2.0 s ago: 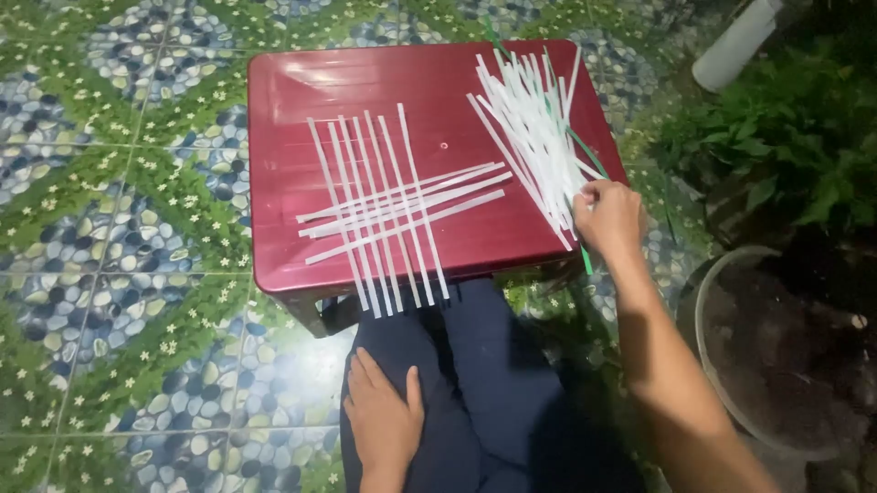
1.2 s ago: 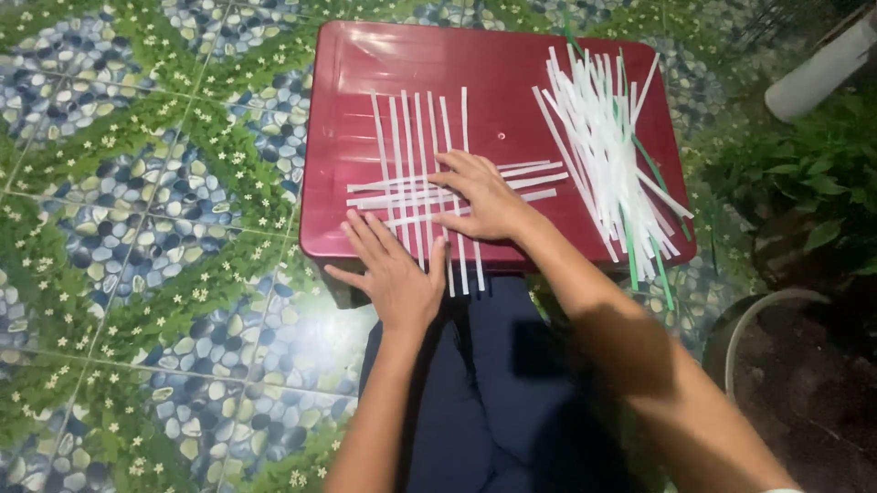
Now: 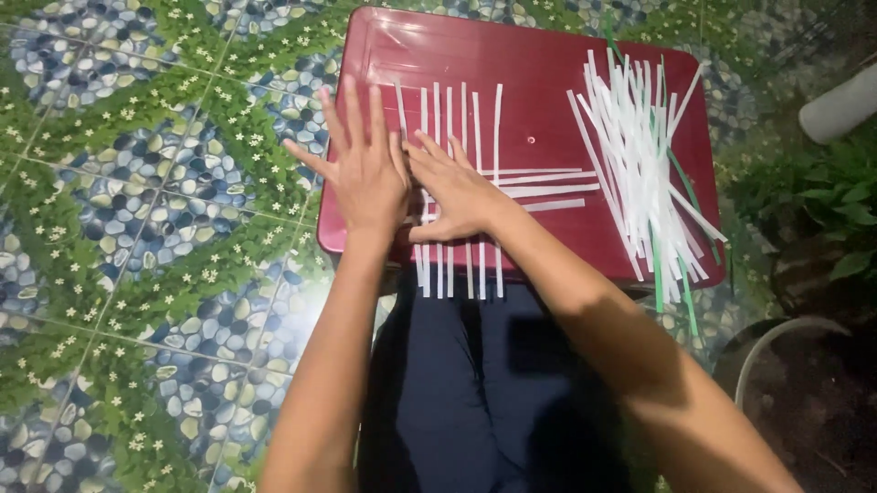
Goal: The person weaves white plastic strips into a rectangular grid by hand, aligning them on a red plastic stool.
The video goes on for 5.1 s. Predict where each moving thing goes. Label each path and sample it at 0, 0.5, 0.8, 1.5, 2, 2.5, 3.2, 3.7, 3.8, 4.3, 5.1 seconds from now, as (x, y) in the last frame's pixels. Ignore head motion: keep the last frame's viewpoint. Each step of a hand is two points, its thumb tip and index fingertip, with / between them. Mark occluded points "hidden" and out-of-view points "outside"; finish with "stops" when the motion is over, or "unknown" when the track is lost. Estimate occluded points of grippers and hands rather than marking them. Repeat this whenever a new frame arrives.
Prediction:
left hand: (397, 129)/(373, 81) (391, 169)/(372, 133) stops
right hand: (411, 239)/(395, 155) (403, 248)/(403, 160) (406, 249)/(407, 161) (419, 254)/(418, 160) (433, 252)/(432, 155) (443, 251)/(441, 151) (450, 255)/(446, 156) (461, 254)/(456, 155) (463, 252)/(457, 154) (481, 226)/(475, 170) (472, 247)/(474, 161)

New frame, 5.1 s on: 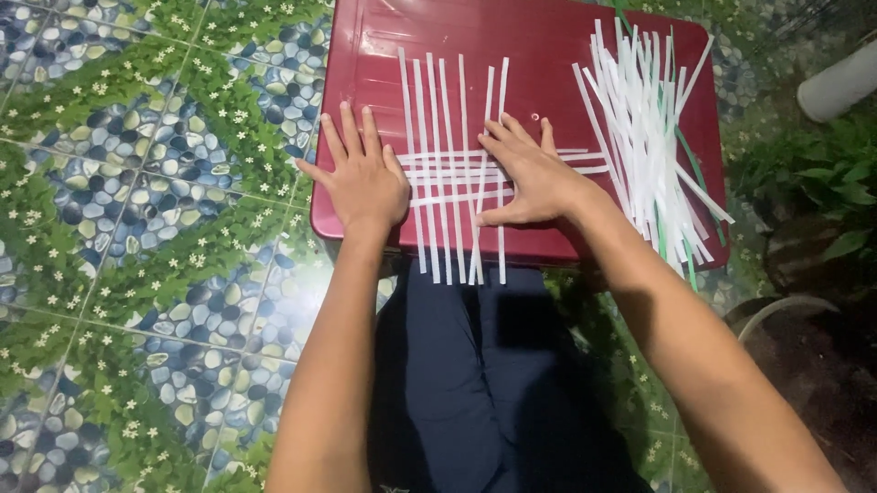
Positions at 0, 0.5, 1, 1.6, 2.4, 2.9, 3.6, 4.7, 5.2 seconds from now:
left hand: (387, 149)/(367, 109) (387, 149)/(367, 109) (389, 149)/(368, 110) (387, 154)/(380, 116) (384, 153)/(378, 125) (387, 147)/(382, 131) (391, 150)/(385, 126) (389, 154)/(383, 120) (391, 154)/(384, 117)
right hand: (476, 232)/(478, 141) (476, 206)/(472, 150) (477, 200)/(476, 154) (476, 194)/(475, 155) (444, 193)/(437, 145) (447, 186)/(437, 142) (463, 237)/(469, 155) (514, 209)/(506, 170) (515, 215)/(508, 174)

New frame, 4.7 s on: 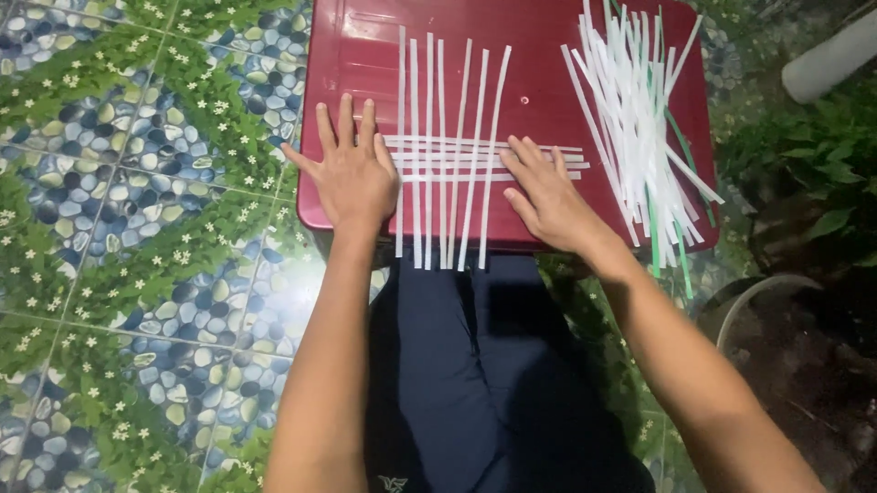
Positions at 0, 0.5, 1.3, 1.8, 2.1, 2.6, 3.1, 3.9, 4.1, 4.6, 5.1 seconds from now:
left hand: (377, 139)/(370, 104) (379, 140)/(370, 101) (378, 141)/(368, 102) (380, 143)/(365, 106) (381, 146)/(366, 108) (382, 146)/(368, 108) (381, 143)/(370, 110) (382, 146)/(375, 119) (389, 154)/(385, 132) (382, 148)/(380, 133) (404, 157)/(398, 116)
right hand: (506, 194)/(497, 154) (507, 200)/(499, 158) (507, 206)/(506, 157) (507, 203)/(512, 150) (506, 203)/(512, 150) (505, 195)/(502, 180) (481, 204)/(475, 134) (480, 182)/(478, 147) (479, 183)/(479, 148) (471, 183)/(475, 179) (465, 182)/(472, 176)

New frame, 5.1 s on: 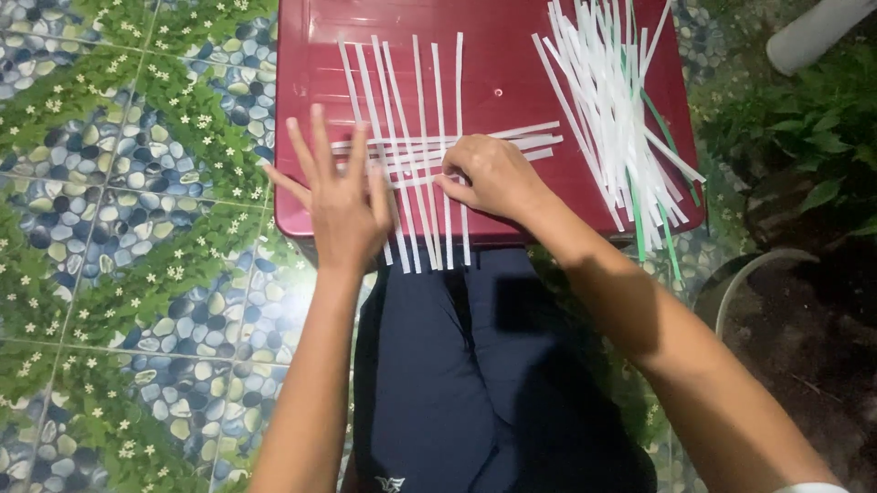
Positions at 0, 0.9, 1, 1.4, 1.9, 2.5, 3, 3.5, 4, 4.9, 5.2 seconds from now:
left hand: (376, 159)/(365, 119) (486, 257)/(460, 202) (486, 257)/(461, 203) (485, 256)/(456, 208) (487, 258)/(455, 206) (488, 253)/(452, 201) (482, 255)/(450, 201) (480, 252)/(452, 202) (481, 254)/(452, 203) (326, 112)/(282, 70) (353, 141)/(334, 100)
right hand: (442, 181)/(448, 174) (431, 183)/(425, 147) (430, 182)/(424, 147) (420, 185)/(406, 156) (405, 189)/(396, 143) (368, 229)/(322, 129) (371, 225)/(319, 128) (371, 225)/(340, 137) (369, 223)/(344, 135) (397, 217)/(379, 122) (397, 215)/(379, 125)

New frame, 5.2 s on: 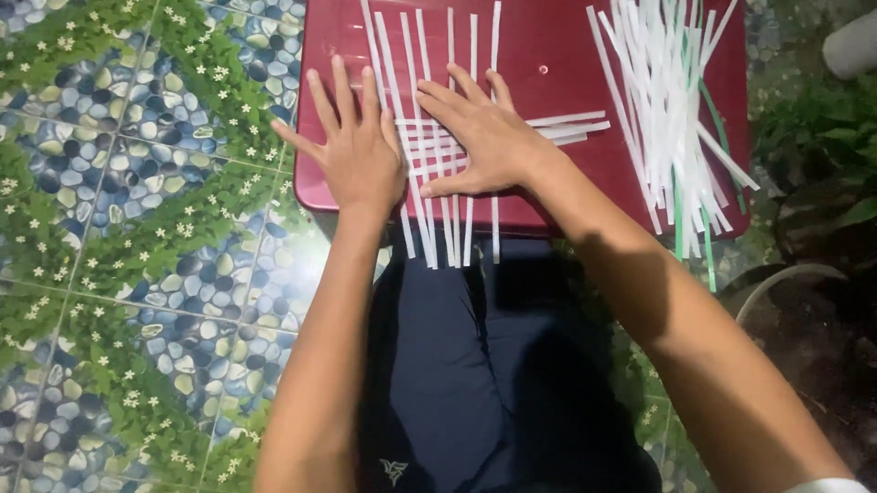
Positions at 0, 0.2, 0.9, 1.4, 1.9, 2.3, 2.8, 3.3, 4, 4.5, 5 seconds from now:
right hand: (426, 194)/(416, 94) (427, 194)/(413, 92) (423, 198)/(407, 88) (401, 206)/(381, 93) (408, 200)/(404, 80) (432, 200)/(432, 91) (451, 201)/(447, 89) (464, 202)/(477, 82) (487, 201)/(492, 84) (496, 185)/(504, 80) (522, 184)/(528, 131)

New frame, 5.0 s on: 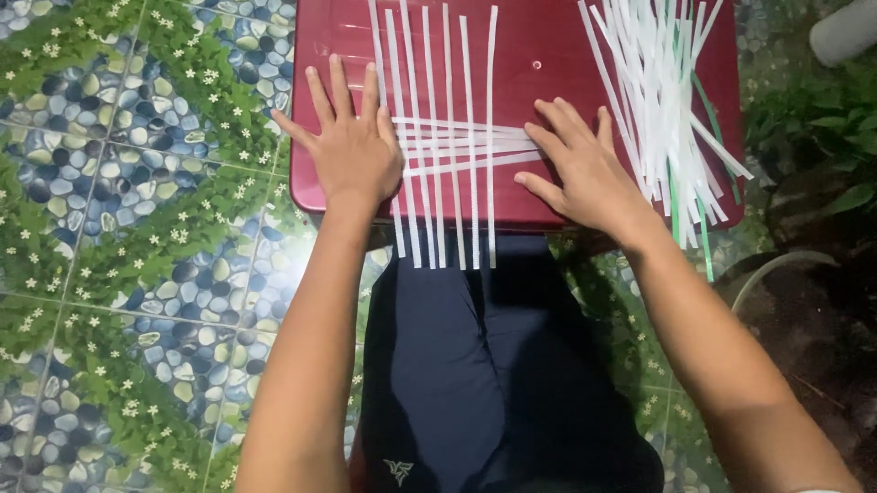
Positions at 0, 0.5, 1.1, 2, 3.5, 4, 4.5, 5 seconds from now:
left hand: (384, 110)/(371, 60) (384, 109)/(372, 60) (385, 110)/(372, 60) (386, 110)/(371, 60) (447, 190)/(427, 136) (483, 257)/(480, 208) stops
right hand: (520, 180)/(525, 127) (517, 175)/(526, 123) (513, 178)/(520, 132) (510, 180)/(513, 135) (468, 167)/(469, 147) (461, 167)/(463, 154) (457, 163)/(467, 155) (459, 162)/(471, 155)

